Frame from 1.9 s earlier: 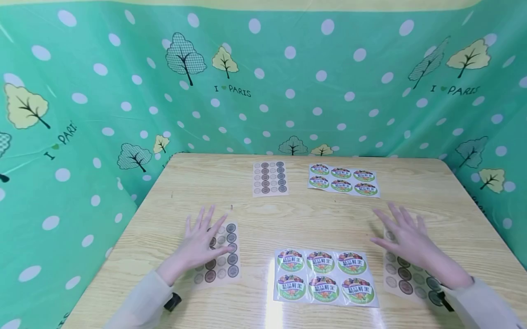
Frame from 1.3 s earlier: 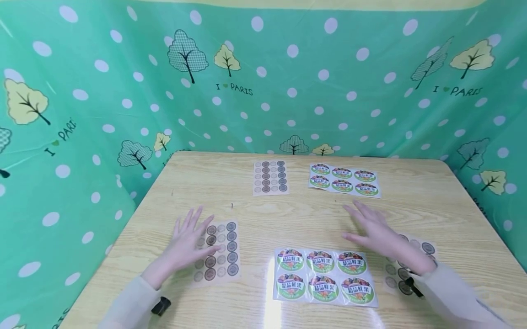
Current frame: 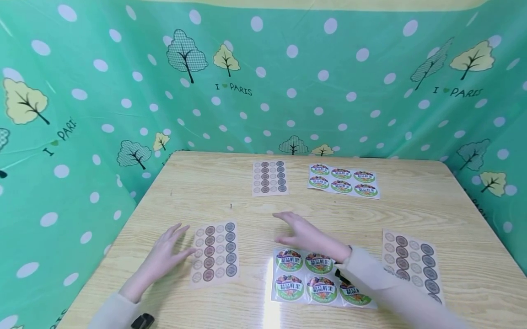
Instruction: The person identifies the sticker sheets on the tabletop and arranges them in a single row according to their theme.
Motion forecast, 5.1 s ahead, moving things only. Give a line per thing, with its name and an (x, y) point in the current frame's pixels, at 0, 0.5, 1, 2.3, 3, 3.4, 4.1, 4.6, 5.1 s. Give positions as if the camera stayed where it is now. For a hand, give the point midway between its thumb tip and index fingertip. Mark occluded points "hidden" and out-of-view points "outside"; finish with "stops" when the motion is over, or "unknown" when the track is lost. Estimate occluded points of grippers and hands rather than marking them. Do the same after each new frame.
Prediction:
brown sheet of round stickers: (215, 253) (215, 253) (215, 253) (215, 252) (212, 255) (210, 251) (207, 241) (201, 232) (195, 224)
left hand: (186, 239) (181, 240) (181, 243) (189, 250) (185, 246) (183, 246) (180, 235) (175, 225) (171, 215)
right hand: (272, 228) (250, 236) (237, 243) (227, 249) (230, 244) (229, 241) (224, 233) (218, 228) (212, 223)

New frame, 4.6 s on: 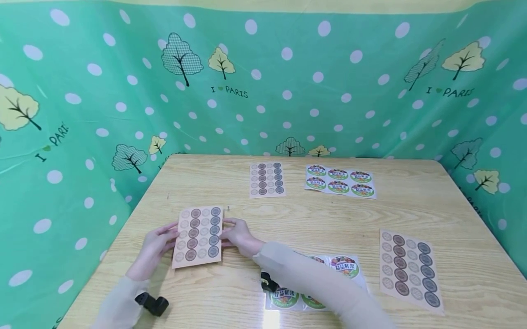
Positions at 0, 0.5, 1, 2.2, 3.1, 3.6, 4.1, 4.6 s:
brown sheet of round stickers: (198, 236) (192, 227) (187, 221) stops
left hand: (172, 229) (168, 219) (164, 214) (162, 216) (161, 217) (173, 206) (191, 199) (210, 196)
right hand: (216, 231) (210, 227) (202, 223) (199, 223) (196, 226) (207, 222) (226, 213) (248, 206)

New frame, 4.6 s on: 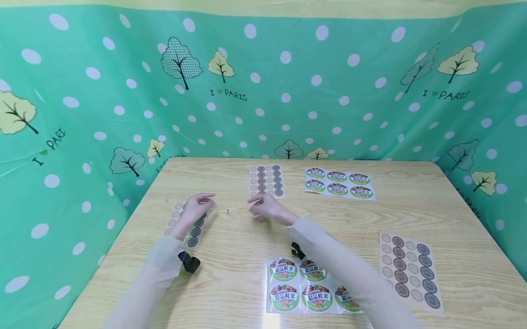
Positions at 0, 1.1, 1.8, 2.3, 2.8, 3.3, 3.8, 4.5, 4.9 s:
left hand: (209, 199) (238, 191) (247, 184) stops
right hand: (248, 208) (276, 193) (280, 185) (280, 183) (279, 184) (279, 185) (280, 184) stops

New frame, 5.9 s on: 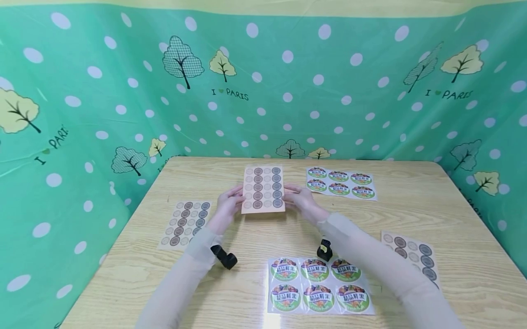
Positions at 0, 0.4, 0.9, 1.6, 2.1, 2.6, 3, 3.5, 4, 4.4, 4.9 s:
brown sheet of round stickers: (263, 189) (258, 195) (253, 202) (245, 213) (238, 218) (234, 223) (231, 224) stops
left hand: (240, 193) (236, 198) (229, 206) (220, 217) (213, 223) (210, 226) (207, 228) stops
right hand: (281, 193) (277, 199) (273, 208) (264, 217) (258, 222) (253, 227) (250, 228) (246, 229) stops

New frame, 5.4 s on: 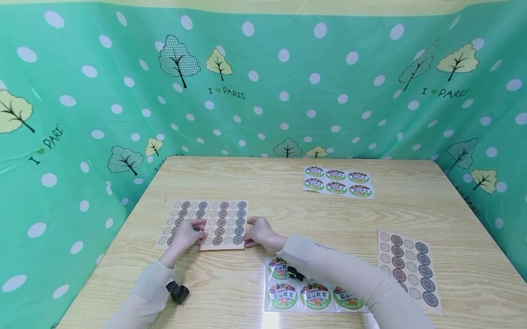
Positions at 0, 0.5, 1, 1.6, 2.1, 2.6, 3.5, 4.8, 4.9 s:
left hand: (201, 230) (204, 223) (217, 224) (235, 220) (255, 219) (276, 220) (318, 225) (371, 240) (374, 241)
right hand: (242, 232) (242, 235) (254, 235) (274, 233) (296, 231) (317, 228) (363, 225) (415, 236) (416, 238)

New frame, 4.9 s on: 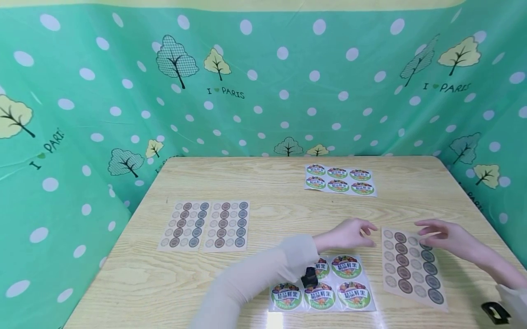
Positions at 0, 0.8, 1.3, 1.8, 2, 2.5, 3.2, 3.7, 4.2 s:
left hand: (377, 240) (387, 240) (384, 236) (385, 236) (385, 236) (385, 237) (384, 240) (385, 236) (386, 232)
right hand: (419, 235) (424, 244) (427, 247) (427, 250) (427, 250) (425, 252) (424, 251) (424, 250) (429, 245)

